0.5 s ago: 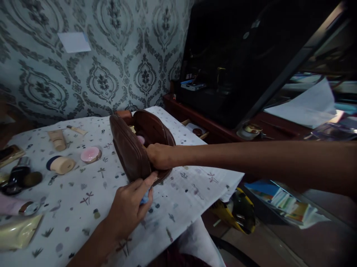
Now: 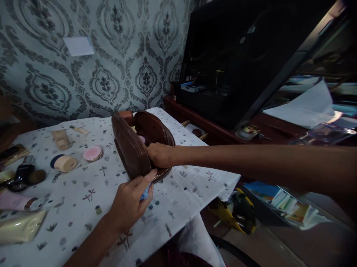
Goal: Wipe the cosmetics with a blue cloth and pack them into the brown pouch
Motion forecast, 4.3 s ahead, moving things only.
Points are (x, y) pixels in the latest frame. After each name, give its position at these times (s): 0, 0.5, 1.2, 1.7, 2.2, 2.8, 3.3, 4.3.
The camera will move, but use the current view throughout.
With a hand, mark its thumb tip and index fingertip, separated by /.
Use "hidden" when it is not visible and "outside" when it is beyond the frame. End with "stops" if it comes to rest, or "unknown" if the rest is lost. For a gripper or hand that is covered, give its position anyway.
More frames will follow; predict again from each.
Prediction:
blue cloth: (145, 194) (146, 195) (147, 194) (145, 193) (130, 195) (55, 199) outside outside
left hand: (150, 185)/(158, 169) (149, 186)/(159, 169) (149, 185)/(157, 170) (150, 186)/(155, 169) (134, 188)/(136, 170) (41, 178)/(38, 173) outside outside
right hand: (150, 162)/(143, 155) (177, 177)/(164, 177) (177, 172)/(164, 174) (170, 166)/(150, 172) unknown

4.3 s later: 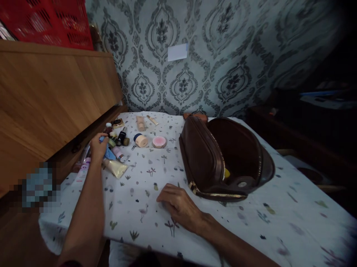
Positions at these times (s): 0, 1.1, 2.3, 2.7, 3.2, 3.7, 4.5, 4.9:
blue cloth: (108, 151) (140, 153) (161, 157) (158, 152) (152, 174) (154, 163) (159, 165) (155, 167)
green jar with dark lid: (111, 142) (154, 156) (165, 166) stops
left hand: (107, 137)/(107, 136) (145, 153)/(148, 155) (168, 154)/(165, 160) (165, 149)/(163, 153) (165, 152)/(163, 159) (157, 165)/(161, 152) (166, 168)/(169, 159) (168, 167)/(164, 163)
right hand: (167, 199)/(157, 205) (168, 196)/(158, 199) (160, 171)/(161, 162) stops

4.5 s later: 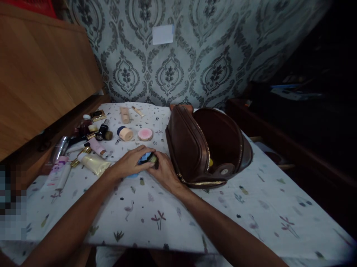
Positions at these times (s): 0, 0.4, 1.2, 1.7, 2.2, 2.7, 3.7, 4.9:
brown leather pouch: (208, 146) (208, 146) (208, 146) (208, 146) (208, 146) (208, 146) (208, 146) (210, 154)
blue cloth: (144, 159) (140, 160) (148, 154) (146, 155) (138, 166) (138, 165) (141, 153) (209, 146)
green jar with dark lid: (152, 159) (151, 160) (153, 162) (153, 163) (151, 157) (149, 154) (150, 154) (226, 148)
left hand: (152, 162)/(155, 151) (154, 160)/(150, 156) (154, 155)/(150, 155) (153, 155)/(152, 154) (146, 144)/(151, 147) (146, 141)/(150, 153) (142, 142)/(145, 145) (204, 146)/(200, 141)
right hand: (148, 165)/(149, 156) (146, 166)/(147, 155) (146, 165)/(152, 161) (145, 165)/(149, 160) (143, 161)/(148, 153) (145, 158)/(151, 148) (145, 155)/(152, 155) (235, 153)/(227, 148)

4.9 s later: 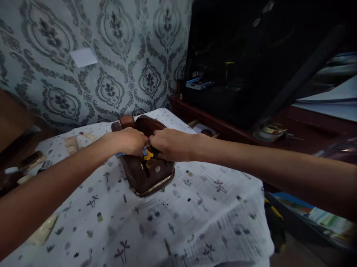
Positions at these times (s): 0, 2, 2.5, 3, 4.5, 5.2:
blue cloth: (145, 152) hidden (144, 162) (143, 163) (138, 156) (127, 133)
green jar with dark lid: (154, 150) (152, 164) (151, 162) (151, 162) hidden hidden
right hand: (159, 152)/(156, 149) (156, 173)/(154, 163) (152, 172)/(151, 163) (156, 175)/(157, 165) (150, 170)/(144, 151) (146, 152)/(144, 144)

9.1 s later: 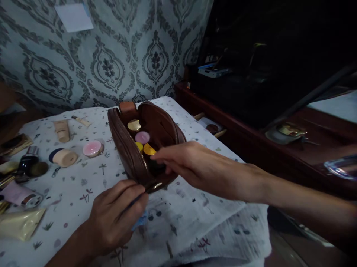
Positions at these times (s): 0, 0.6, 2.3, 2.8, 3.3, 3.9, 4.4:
blue cloth: (140, 220) (141, 231) (140, 229) hidden hidden (96, 170) hidden
left hand: (132, 206)/(147, 200) (136, 224)/(148, 221) (141, 218)/(147, 214) unknown
right hand: (166, 164)/(156, 165) (153, 172)/(143, 147) unknown

